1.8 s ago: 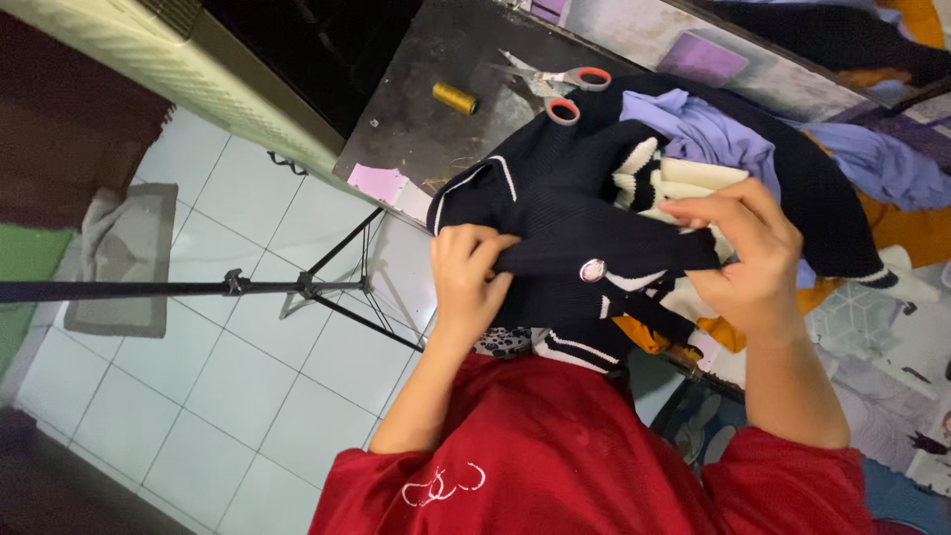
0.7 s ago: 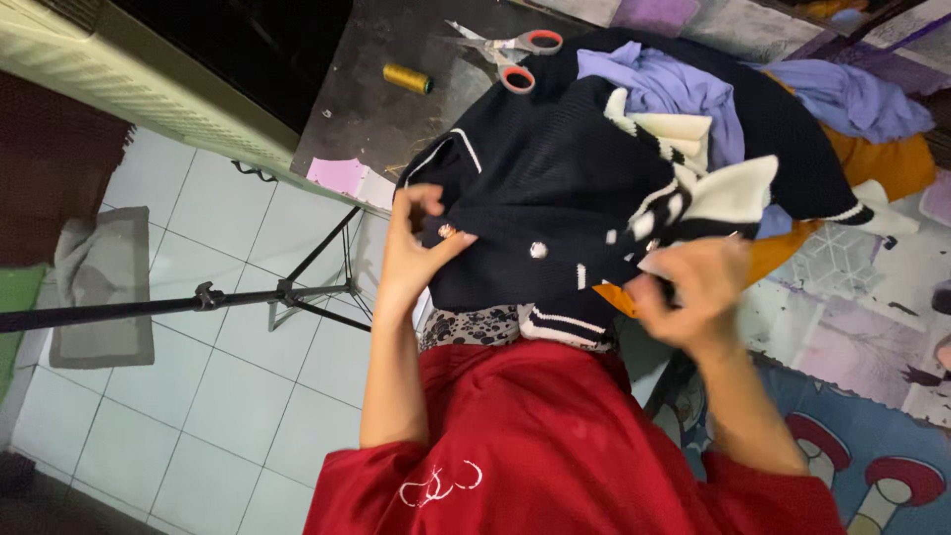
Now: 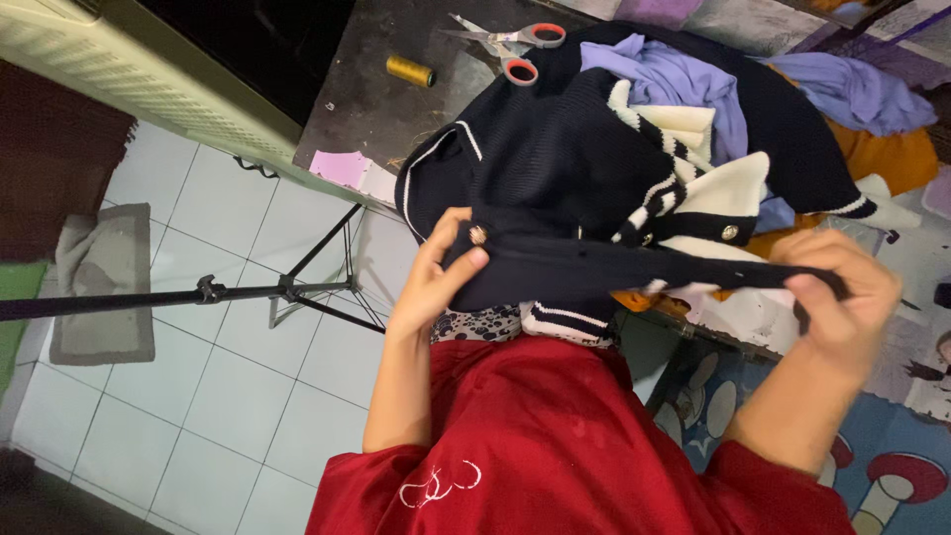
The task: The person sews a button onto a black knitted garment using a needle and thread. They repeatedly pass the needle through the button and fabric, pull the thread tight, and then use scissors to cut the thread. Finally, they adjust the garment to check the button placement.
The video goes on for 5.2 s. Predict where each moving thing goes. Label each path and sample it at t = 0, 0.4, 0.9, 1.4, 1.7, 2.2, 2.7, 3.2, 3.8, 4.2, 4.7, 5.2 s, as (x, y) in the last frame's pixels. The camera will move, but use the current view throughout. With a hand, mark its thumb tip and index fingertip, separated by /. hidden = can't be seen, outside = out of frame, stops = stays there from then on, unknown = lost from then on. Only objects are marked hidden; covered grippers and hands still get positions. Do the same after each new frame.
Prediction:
left hand: (483, 259)/(484, 227) (456, 247)/(423, 247) (473, 214)/(451, 225) (513, 260)/(493, 241) (561, 292)/(549, 292) (547, 285)/(543, 280) (557, 296)/(551, 287) (566, 292)/(557, 278) (566, 276)/(561, 271) (561, 275)/(557, 270) (562, 278)/(559, 247) (561, 257)/(565, 241)
right hand: (780, 271)/(775, 268) (691, 270)/(698, 258) (651, 248)/(648, 235) (600, 277)/(590, 265) (577, 280)/(573, 267) (566, 277)/(573, 270) (587, 279)/(584, 264) (572, 263)/(567, 251) (576, 255)/(569, 243) (566, 280)/(561, 245) (588, 255)/(575, 239) (581, 237)/(565, 226)

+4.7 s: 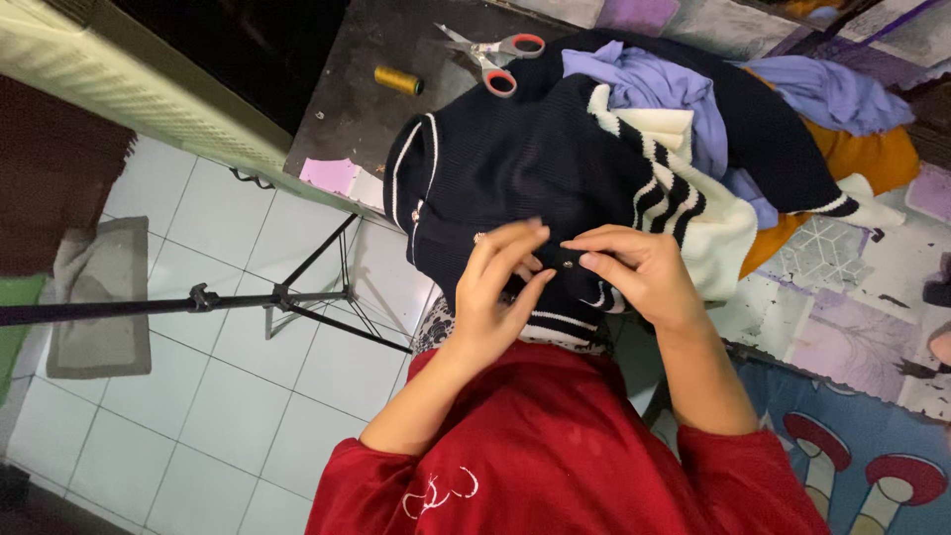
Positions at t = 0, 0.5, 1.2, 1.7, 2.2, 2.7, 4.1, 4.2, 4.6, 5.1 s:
left hand: (547, 274)/(543, 243) (547, 254)/(550, 238) (540, 256)/(545, 244) (542, 245)/(544, 237) (558, 273)/(558, 258) (483, 235)/(445, 204) (467, 235)/(432, 233) (463, 226)/(441, 221) (573, 320)/(574, 290) (530, 302)/(526, 289)
right hand: (573, 251)/(559, 235) (565, 233)/(549, 222) (562, 258)/(551, 226) (558, 243)/(547, 231) (568, 247)/(566, 230) (591, 250)/(597, 229) (653, 302)/(648, 282) (641, 304)/(636, 286) (628, 322)/(627, 309) (690, 247)/(672, 250)

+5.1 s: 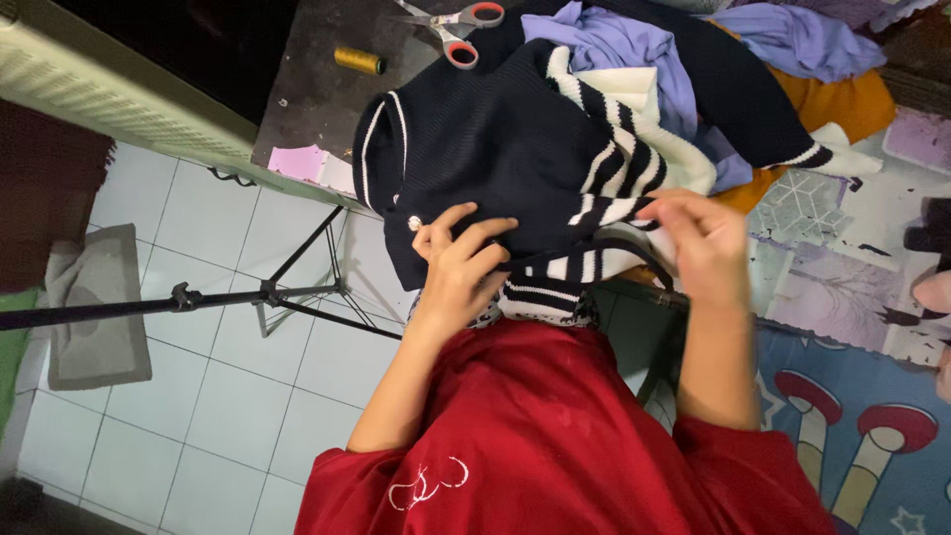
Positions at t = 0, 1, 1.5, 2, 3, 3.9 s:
left hand: (506, 276)/(500, 263) (562, 284)/(574, 278) (578, 278)/(579, 266) (570, 272)/(579, 252) (568, 257)/(569, 238) (557, 242)/(560, 230)
right hand: (658, 206)/(642, 211) (595, 229)/(601, 221) (595, 266)/(598, 260) (598, 261)/(598, 256) (565, 261)/(584, 233) (577, 221)/(571, 219)

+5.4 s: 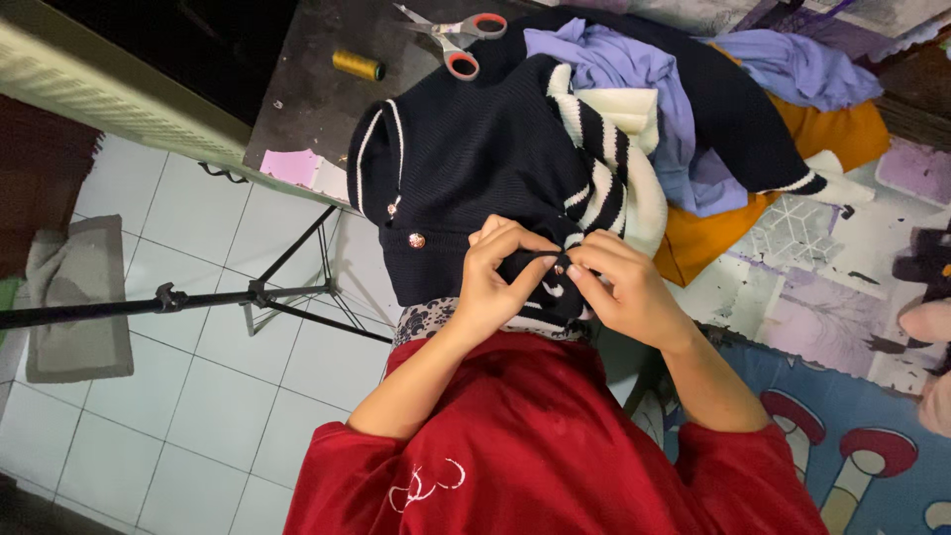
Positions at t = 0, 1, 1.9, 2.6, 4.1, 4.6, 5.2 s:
black knitted cardigan with white stripes: (501, 172) (498, 171) (500, 174) (498, 171) (498, 173) (499, 177) (509, 192)
left hand: (551, 260)/(550, 252) (546, 250)/(540, 249) (562, 270)/(564, 251) (548, 262)/(547, 256) (579, 280)/(556, 256) (572, 284)/(545, 249) (464, 284)/(415, 257)
right hand: (573, 268)/(569, 263) (549, 270)/(554, 245) (589, 261)/(580, 253) (581, 262)/(574, 253) (584, 258)/(581, 263) (586, 261)/(588, 258) (617, 202)/(602, 183)

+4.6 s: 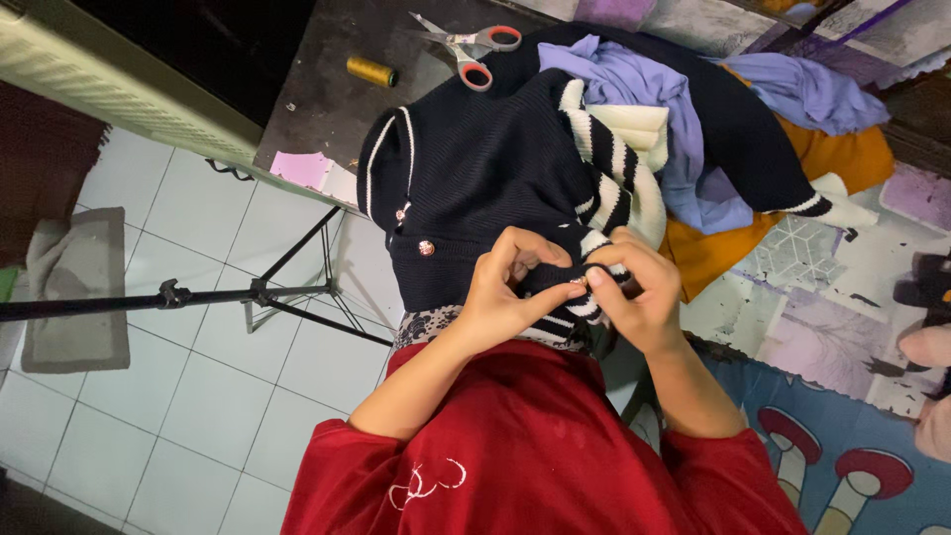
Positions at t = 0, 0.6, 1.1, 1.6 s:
black knitted cardigan with white stripes: (510, 183) (516, 198) (545, 192) (571, 156)
left hand: (577, 292)/(552, 255) (468, 287)/(421, 258) (462, 215)/(447, 199) (441, 169)/(408, 137)
right hand: (593, 268)/(594, 266) (625, 212)/(610, 192) (498, 83)/(491, 73) outside

